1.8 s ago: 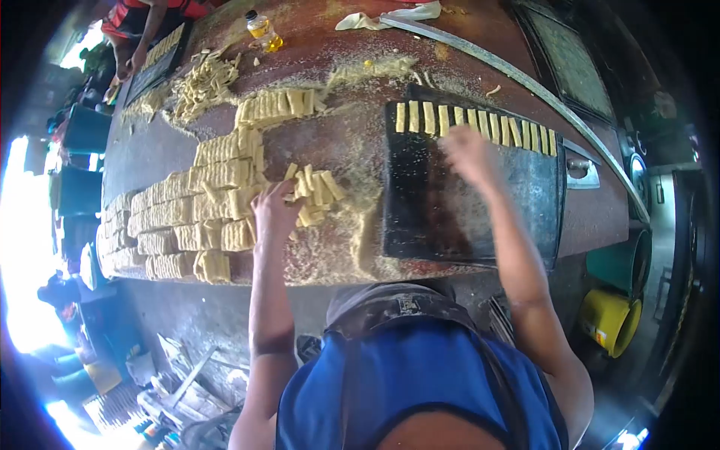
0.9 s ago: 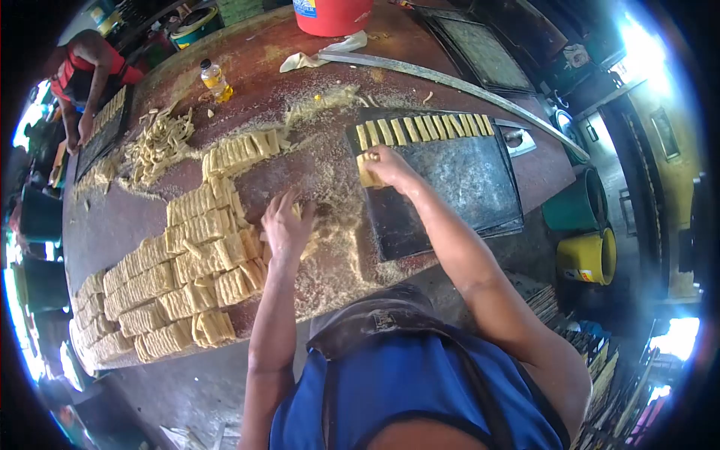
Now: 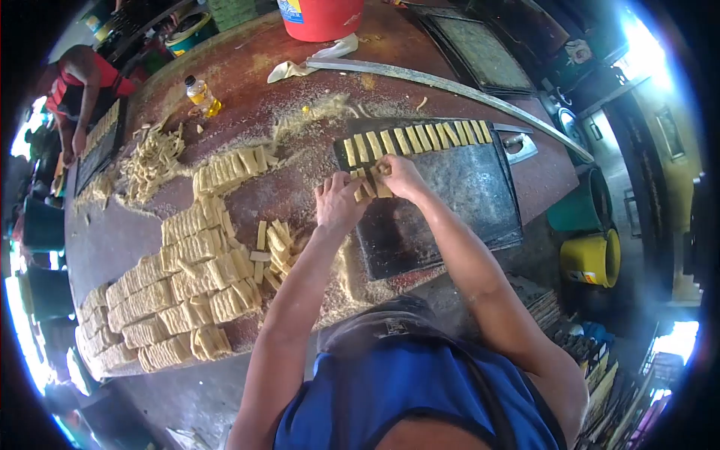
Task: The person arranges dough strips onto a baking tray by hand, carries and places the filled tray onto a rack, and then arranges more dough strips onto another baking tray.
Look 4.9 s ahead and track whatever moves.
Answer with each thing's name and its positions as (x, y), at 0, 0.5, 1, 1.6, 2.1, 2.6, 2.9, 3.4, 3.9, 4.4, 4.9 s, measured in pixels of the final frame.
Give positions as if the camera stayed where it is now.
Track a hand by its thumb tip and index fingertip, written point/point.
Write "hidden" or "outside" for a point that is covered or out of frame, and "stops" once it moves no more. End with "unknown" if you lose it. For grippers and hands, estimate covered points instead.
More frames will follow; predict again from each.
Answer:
bunch of pale dough strips: (380, 178) (387, 173) (400, 176) (387, 177) (387, 177) (387, 177) hidden hidden hidden hidden hidden
bunch of pale dough strips: hidden hidden hidden (283, 235) (269, 229) (420, 162) (416, 167) (426, 170) (419, 167) (432, 168) (432, 168)
left hand: (367, 203)/(361, 180) (386, 200)/(382, 176) (386, 194)/(383, 174) (277, 228)/(264, 222) (278, 248)/(259, 238) (311, 203)/(302, 196) (416, 164)/(404, 158) (421, 189)/(413, 175) (414, 181)/(411, 165) (268, 232)/(257, 224) (254, 244)/(244, 240)
right hand: (375, 173)/(381, 168) (391, 173)/(397, 157) (399, 171)/(398, 165) (346, 199)/(345, 198) (278, 237)/(283, 226) (419, 159)/(424, 157) (423, 168)/(429, 162) (433, 163)/(436, 163) (420, 145)/(419, 143) (293, 195)/(288, 191) (285, 241)/(282, 238)

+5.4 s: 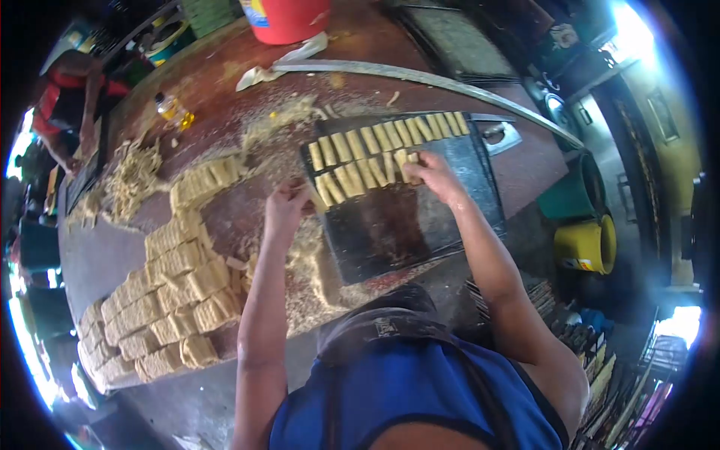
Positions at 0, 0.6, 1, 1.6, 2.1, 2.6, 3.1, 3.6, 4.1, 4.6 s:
bunch of pale dough strips: (409, 164) (441, 145) (440, 146) (436, 149) (434, 150) (434, 157) (434, 157) (434, 157) hidden hidden
bunch of pale dough strips: hidden hidden hidden (270, 262) (270, 262) (270, 262) (254, 276) (272, 254) (454, 146) (466, 147)
left hand: (308, 188)/(306, 182) (423, 173)/(416, 159) (396, 184)/(391, 175) (277, 245)/(275, 237) (291, 285)/(283, 277) (249, 285)/(241, 280) (207, 292)/(203, 285) (230, 238)/(226, 230) (450, 143)/(439, 135) (452, 162)/(447, 148)
right hand: (405, 166)/(405, 165) (436, 152)/(438, 146) (437, 153)/(440, 144) (434, 152)/(437, 144) (434, 154)/(434, 147) (292, 244)/(289, 246) (254, 272)/(253, 272) (277, 257)/(276, 247) (454, 144)/(459, 144) (467, 142)/(467, 137)

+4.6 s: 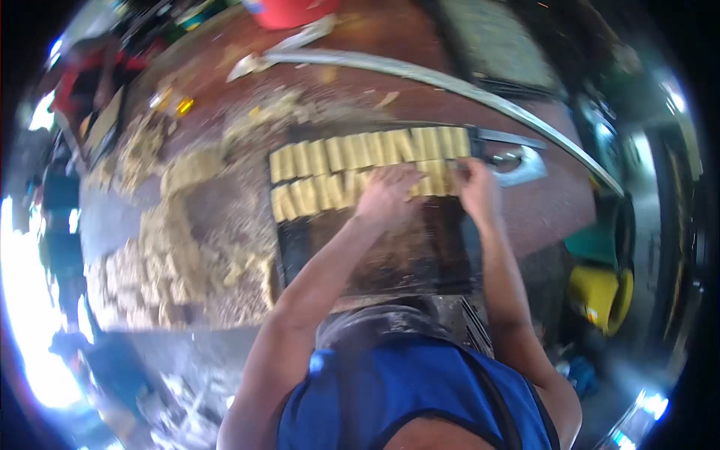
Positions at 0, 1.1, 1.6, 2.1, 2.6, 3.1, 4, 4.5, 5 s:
bunch of pale dough strips: (457, 175) (440, 178) (440, 178) (440, 178) (440, 178) (440, 178) hidden hidden hidden
pale dough strip: hidden (337, 207) (464, 174) stops
pale dough strip: hidden (213, 255) (286, 236) stops
pale dough strip: hidden hidden hidden hidden (200, 259) (285, 257) (298, 235) stops
pale dough strip: hidden hidden hidden hidden (213, 266) (315, 243) (313, 237) stops
bunch of pale dough strips: hidden hidden hidden (193, 285) (193, 285) (193, 285) (193, 286) (193, 286) (227, 269)
left hand: (423, 197)/(421, 179) (204, 255)/(199, 249) (290, 259)/(287, 248) (222, 260)/(216, 251) (197, 266)/(196, 258) (271, 252)/(270, 239) (189, 289)/(183, 281) (182, 305)/(168, 291) (206, 305)/(188, 289)
right hand: (457, 170)/(461, 163) (333, 202)/(343, 187) (467, 167)/(471, 164) (354, 191)/(357, 186) (219, 275)/(219, 261) (310, 241)/(318, 232) (238, 310)/(235, 306) (189, 288)/(199, 284) (218, 275)/(227, 262)

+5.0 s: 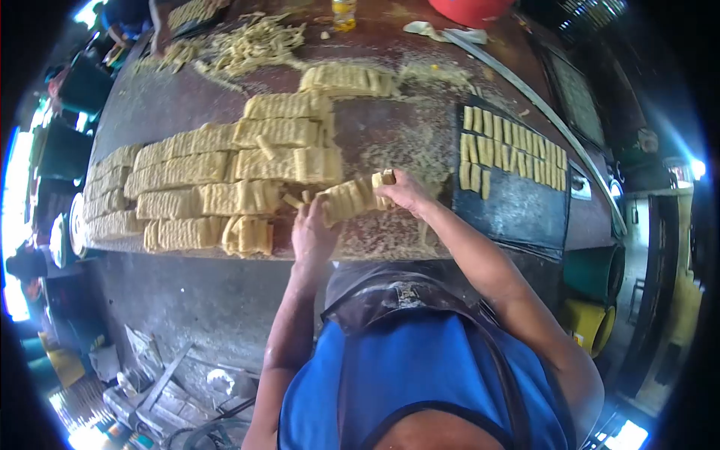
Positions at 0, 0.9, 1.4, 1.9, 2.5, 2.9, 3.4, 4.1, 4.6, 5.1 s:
bunch of pale dough strips: (384, 189) (505, 182) (519, 184) (533, 189) (545, 204) (552, 202) (548, 198) (544, 191) (545, 197) (553, 202)
left hand: (341, 224)/(322, 197) (495, 201)/(495, 186) (497, 204)/(501, 187) (517, 208)/(522, 192) (526, 209)/(530, 197) (530, 211)/(532, 196) (535, 207)/(533, 200) (527, 202)/(529, 195) (523, 206)/(527, 191) (538, 216)/(542, 200)
right hand: (375, 191)/(381, 183) (502, 183)/(504, 179) (515, 190)/(520, 185) (529, 192)/(534, 188) (549, 198)/(549, 199) (547, 208)/(553, 203) (542, 196)/(543, 191) (536, 193)/(537, 189) (537, 194)/(543, 190) (544, 199)/(547, 194)

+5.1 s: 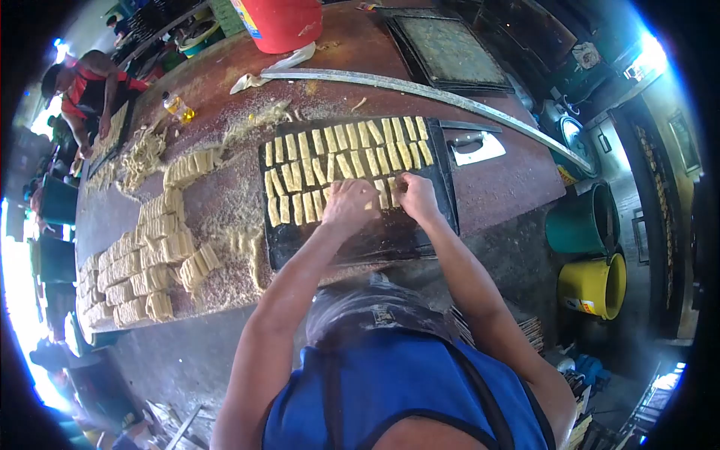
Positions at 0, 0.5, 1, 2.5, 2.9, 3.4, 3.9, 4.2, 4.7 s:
bunch of pale dough strips: (395, 190) (361, 193) (329, 199) hidden hidden hidden hidden hidden hidden
bunch of pale dough strips: (207, 259) (207, 259) (200, 259) (418, 177) (431, 179) (441, 170) (440, 178) (439, 178) (428, 182)
left hand: (377, 216)/(377, 195) (315, 215)/(307, 191) (197, 285)/(177, 264) (400, 201)/(396, 184) (411, 201)/(409, 185) (434, 195)/(432, 181) (432, 175)/(422, 170) (432, 199)/(431, 183) (231, 231)/(225, 218)
right hand: (395, 190)/(398, 181) (364, 180)/(365, 174) (195, 257)/(206, 247) (414, 181)/(425, 176) (431, 182)/(438, 175) (435, 173)/(441, 162) (441, 178)/(443, 168) (442, 174)/(442, 170) (283, 204)/(288, 197)

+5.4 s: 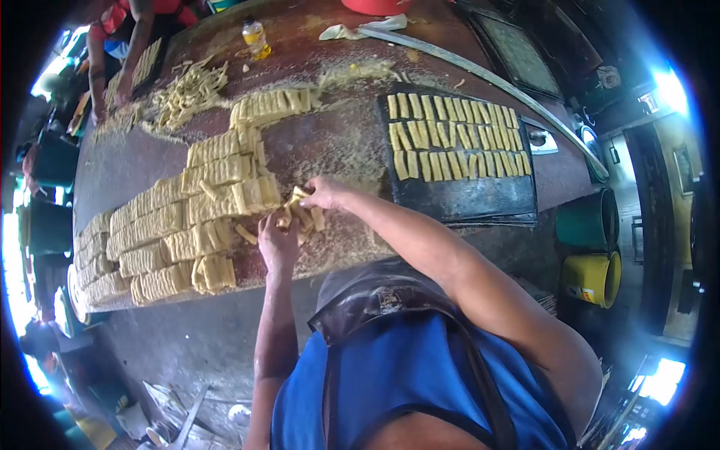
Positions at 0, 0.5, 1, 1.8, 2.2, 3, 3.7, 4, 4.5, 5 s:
bunch of pale dough strips: (300, 197) (405, 197) (420, 198) (405, 199) hidden hidden hidden hidden hidden hidden
bunch of pale dough strips: (304, 213) (304, 213) (304, 213) (292, 205) (353, 175) (448, 191) (461, 192) (475, 193) (479, 196) (461, 195)
left hand: (295, 220)/(281, 213) (387, 217)/(377, 201) (413, 221)/(409, 201) (294, 231)/(274, 214) (279, 225)/(271, 214) (429, 215)/(425, 198) (443, 218)/(444, 196) (456, 216)/(457, 196) (470, 214)/(468, 194) (287, 218)/(275, 206)
right hand: (301, 203)/(307, 192) (403, 195)/(411, 189) (423, 191)/(422, 190) (295, 220)/(306, 201) (349, 186)/(352, 178) (442, 194)/(445, 186) (458, 192)/(467, 185) (468, 195)/(473, 190) (473, 191)/(475, 188) (369, 186)/(367, 172)

